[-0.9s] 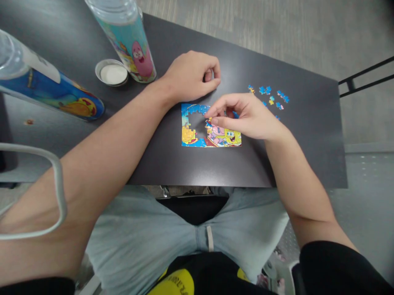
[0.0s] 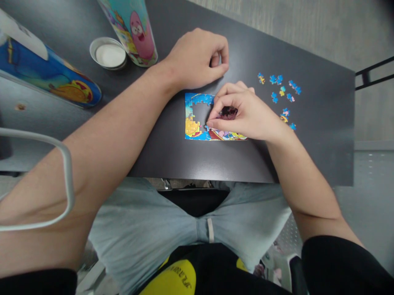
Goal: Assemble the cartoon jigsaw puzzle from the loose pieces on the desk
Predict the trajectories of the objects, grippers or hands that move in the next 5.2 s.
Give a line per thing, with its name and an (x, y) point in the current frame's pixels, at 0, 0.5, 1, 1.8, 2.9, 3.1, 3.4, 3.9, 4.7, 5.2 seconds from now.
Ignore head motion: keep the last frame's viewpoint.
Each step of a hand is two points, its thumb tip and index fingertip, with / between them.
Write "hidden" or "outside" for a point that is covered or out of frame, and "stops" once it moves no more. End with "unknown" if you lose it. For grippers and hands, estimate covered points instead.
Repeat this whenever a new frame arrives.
orange and blue puzzle piece: (262, 79) (262, 79) (262, 79) (262, 79) (241, 83) (211, 112) (207, 119) (206, 118) hidden hidden
left hand: (214, 70)/(224, 70) (218, 68)/(225, 70) (226, 69)/(220, 70) (227, 69)/(216, 70) (219, 72)/(220, 73) (222, 70)/(222, 71) (222, 71)/(223, 73) (225, 71)/(223, 72) (227, 70)/(222, 73) (229, 71)/(224, 74)
right hand: (210, 122)/(209, 124) (208, 119)/(211, 118) (304, 49)/(292, 70) (277, 108)/(284, 100) (234, 93)/(238, 84) (207, 117)/(216, 107) (203, 122)/(209, 115) (206, 117)/(210, 112) (277, 87)/(285, 85) (268, 94)/(283, 84)

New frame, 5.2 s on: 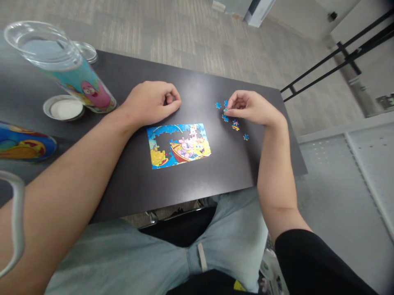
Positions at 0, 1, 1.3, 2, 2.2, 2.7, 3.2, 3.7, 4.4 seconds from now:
yellow and teal puzzle piece: (225, 111) (166, 155) (166, 152) (159, 147) (159, 146) (161, 146) hidden hidden hidden
yellow and red puzzle piece: (236, 128) (236, 128) (236, 128) (236, 128) (236, 128) (236, 128) (236, 128) (236, 125) (227, 121)
left hand: (183, 106)/(182, 107) (178, 105)/(182, 106) (176, 105)/(182, 105) (178, 103)/(182, 102) (178, 103)/(182, 102) (176, 105)/(183, 103) (176, 102)/(174, 104) stops
right hand: (219, 118)/(229, 108) (165, 160)/(169, 154) (161, 158)/(167, 148) (161, 145)/(158, 148) (161, 146)/(157, 146) (166, 138)/(165, 136) (244, 108)/(242, 108) (239, 129)/(236, 123) (232, 123)/(224, 119)

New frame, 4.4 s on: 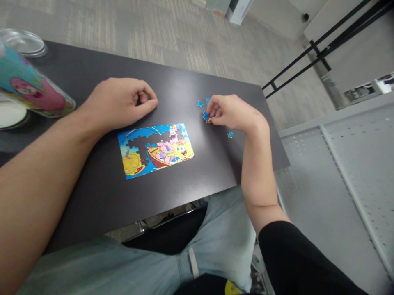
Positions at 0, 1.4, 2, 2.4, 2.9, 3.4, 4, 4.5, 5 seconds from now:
yellow and red puzzle piece: (210, 120) (202, 123) (152, 149) (143, 163) (144, 160) (143, 163) hidden hidden hidden
left hand: (153, 104)/(151, 106) (153, 104)/(155, 104) (156, 105)/(161, 106) (154, 105)/(161, 101) (156, 103)/(163, 102) (155, 103)/(161, 101) (156, 107)/(155, 107) (156, 108)/(152, 107) (154, 104)/(151, 106)
right hand: (216, 122)/(208, 118) (205, 126)/(204, 126) (149, 156)/(157, 146) (142, 167)/(147, 162) (145, 162)/(143, 160) (143, 155)/(147, 152) (222, 91)/(221, 94) (227, 134)/(232, 126) (223, 134)/(230, 125)

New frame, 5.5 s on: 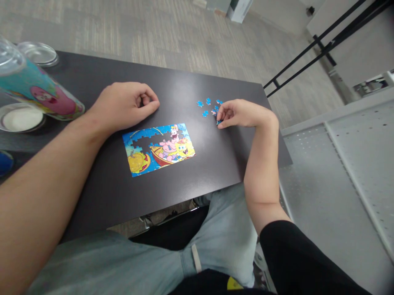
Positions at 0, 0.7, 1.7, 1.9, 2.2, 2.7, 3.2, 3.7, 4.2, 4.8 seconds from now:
blue puzzle piece with yellow tip: (218, 123) (147, 143) (147, 153) (148, 152) (149, 152) hidden hidden hidden hidden hidden
left hand: (155, 105)/(154, 107) (161, 107)/(161, 107) (156, 107)/(163, 107) (157, 108)/(164, 107) (158, 108)/(162, 108) (161, 109)/(160, 109) (159, 108)/(158, 108) stops
right hand: (215, 133)/(220, 123) (148, 150)/(153, 141) (150, 152)/(148, 154) (151, 152)/(150, 153) (148, 145)/(150, 145) (209, 101)/(210, 101) (216, 117)/(214, 112) (211, 119)/(210, 115) (211, 120)/(210, 115) (208, 122)/(212, 115)

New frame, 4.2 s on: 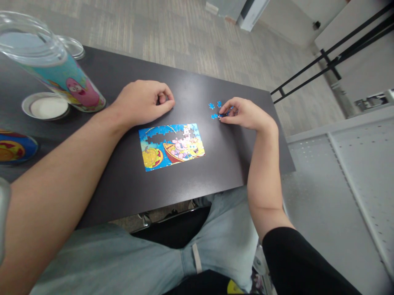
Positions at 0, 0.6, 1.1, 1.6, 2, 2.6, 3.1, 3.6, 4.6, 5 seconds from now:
pink and blue puzzle piece: (220, 116) (222, 118) (224, 121) (225, 120) (211, 118) (171, 133) (172, 137) stops
right hand: (220, 122)/(220, 117) (218, 124)/(222, 117) (225, 126)/(225, 123) (226, 126)/(228, 121) (206, 129)/(208, 120) (164, 137)/(177, 133) (170, 140)/(178, 136) (174, 141)/(180, 132) (176, 143)/(180, 130) (173, 142)/(176, 134)

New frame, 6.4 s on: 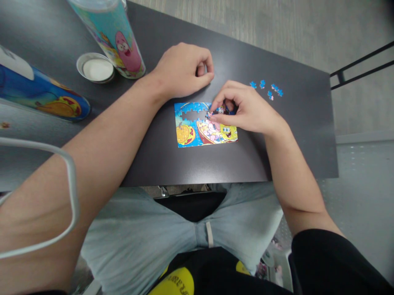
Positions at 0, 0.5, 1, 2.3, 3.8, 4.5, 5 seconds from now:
blue puzzle piece with pink edge: (270, 95) (270, 95) (270, 95) (270, 95) (270, 95) (266, 94) (224, 104)

